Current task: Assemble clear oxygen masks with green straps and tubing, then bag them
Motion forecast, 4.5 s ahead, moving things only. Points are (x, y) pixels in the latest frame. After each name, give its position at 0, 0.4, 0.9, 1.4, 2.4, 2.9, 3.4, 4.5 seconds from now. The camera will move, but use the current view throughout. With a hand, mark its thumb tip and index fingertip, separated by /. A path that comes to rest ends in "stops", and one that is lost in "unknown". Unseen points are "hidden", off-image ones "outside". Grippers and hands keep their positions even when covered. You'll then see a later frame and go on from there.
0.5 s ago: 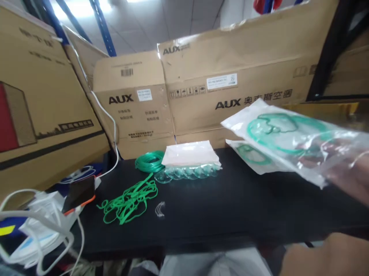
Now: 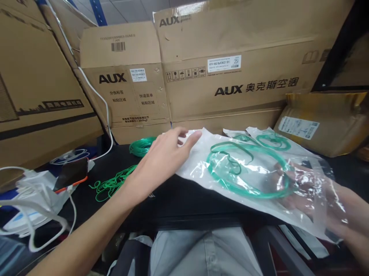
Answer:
white and clear plastic pouch: (254, 175) (235, 183) (182, 129) (182, 140) stops
clear oxygen mask: (256, 146) (247, 168) (238, 193) (226, 200) (212, 194) (215, 194) (185, 176) (180, 182)
coiled green tubing: (277, 147) (267, 166) (256, 187) (236, 195) (220, 203) (225, 202) (224, 199) (240, 219)
green elastic strap: (260, 137) (247, 155) (234, 176) (218, 185) (215, 193) (217, 200) hidden (184, 170)
left hand: (206, 136)/(197, 143) (195, 145)/(189, 161) (160, 124)/(157, 125) (214, 165)/(215, 161) (231, 211)/(222, 197) (222, 213)/(220, 196) (196, 178)/(193, 164) (226, 191)/(222, 186)

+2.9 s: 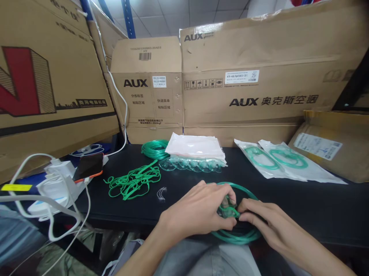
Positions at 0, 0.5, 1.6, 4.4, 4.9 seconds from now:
clear oxygen mask: (227, 205) (195, 182) (190, 187) stops
coiled green tubing: (236, 215) (236, 211) (253, 236) hidden hidden
green elastic strap: (228, 212) hidden (195, 175) stops
left hand: (234, 226)/(233, 208) (208, 185)/(205, 171) (238, 204)/(233, 197) (195, 175)/(195, 174) (195, 176)/(196, 177)
right hand: (244, 215)/(234, 210) (241, 211)/(233, 205) (252, 202)/(251, 202) unknown

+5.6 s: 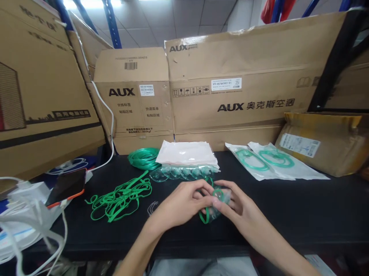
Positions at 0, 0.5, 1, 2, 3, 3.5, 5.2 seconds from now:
clear oxygen mask: (217, 202) (228, 208) (231, 206) (232, 207) (234, 211) (243, 203) hidden
green elastic strap: (206, 205) (210, 195) (212, 191) (200, 184) (200, 184) (209, 197) (136, 187)
left hand: (217, 199)/(212, 199) (197, 201)/(199, 208) (204, 195)/(209, 198) (220, 206)/(223, 205) (220, 207)/(220, 209) (206, 190)/(203, 185) (133, 181)/(131, 180)
right hand: (214, 198)/(213, 185) (220, 208)/(214, 190) (231, 203)/(224, 187) (228, 208)/(219, 187) (227, 211)/(219, 192) (235, 199)/(231, 184) unknown

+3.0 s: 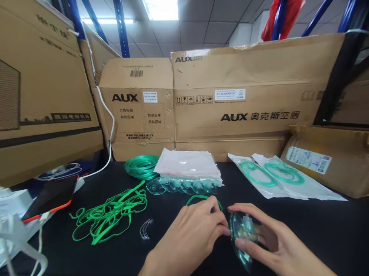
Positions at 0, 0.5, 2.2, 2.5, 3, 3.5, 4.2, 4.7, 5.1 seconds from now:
clear oxygen mask: (243, 237) (253, 227) hidden (242, 224) (239, 222) (234, 225) (236, 229) (242, 225) (241, 225)
green elastic strap: (203, 199) (212, 216) (131, 199) hidden hidden hidden hidden hidden hidden
metal nose clip: hidden hidden hidden hidden hidden (226, 231) (230, 227) (237, 216) (236, 214)
left hand: (226, 230)/(226, 232) (209, 207)/(206, 201) (128, 192)/(126, 189) (211, 208)/(208, 210) (250, 251)/(241, 235) (233, 220)/(234, 227) (232, 222)/(234, 223) (239, 218)/(234, 221) (239, 222)/(238, 230)
right hand: (235, 237)/(225, 211) (244, 221)/(237, 202) unknown

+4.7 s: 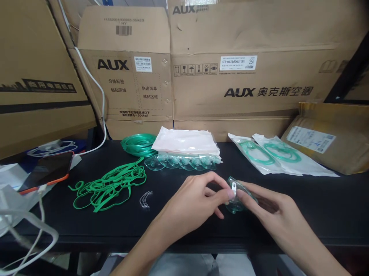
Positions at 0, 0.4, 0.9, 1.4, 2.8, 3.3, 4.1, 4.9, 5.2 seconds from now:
clear oxygen mask: (238, 196) (237, 196) (240, 198) (242, 204) (232, 197) (231, 200) (218, 158) (208, 161) (217, 161)
metal nose clip: (234, 189) (232, 187) (235, 187) (234, 193) (210, 195) (145, 198) hidden hidden hidden
left hand: (236, 190)/(230, 193) (235, 193)/(233, 201) (238, 193)/(236, 198) (240, 203)/(244, 189) (211, 201)/(206, 197) (150, 204)/(154, 192) (204, 162)/(205, 156) (202, 160)/(204, 155) (210, 164)/(211, 153)
right hand: (235, 191)/(229, 181) (235, 191)/(228, 180) (234, 197)/(226, 183) (235, 193)/(228, 186) (229, 200)/(227, 188) (232, 205)/(226, 193) (223, 157)/(217, 149) (218, 163)/(207, 154) (267, 165)/(259, 163)

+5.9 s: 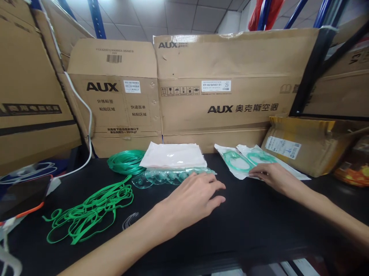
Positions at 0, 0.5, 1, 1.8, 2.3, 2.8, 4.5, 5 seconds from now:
white and clear plastic pouch: (236, 162) (239, 163) (235, 163) (257, 170) (178, 149) (184, 157) stops
oxygen mask with green strap and tubing: (238, 162) (240, 163) (236, 161) (257, 156) hidden hidden (228, 218) (228, 218)
left hand: (224, 200)/(224, 189) (228, 204)/(228, 193) (228, 204)/(228, 195) (218, 141)/(208, 147) (158, 142)/(152, 144) (171, 163)/(171, 158) (206, 201)/(200, 188) (201, 207)/(201, 187)
right hand: (249, 172)/(250, 175) (251, 168)/(250, 166) (239, 173)/(242, 174) (278, 185)/(266, 177) unknown

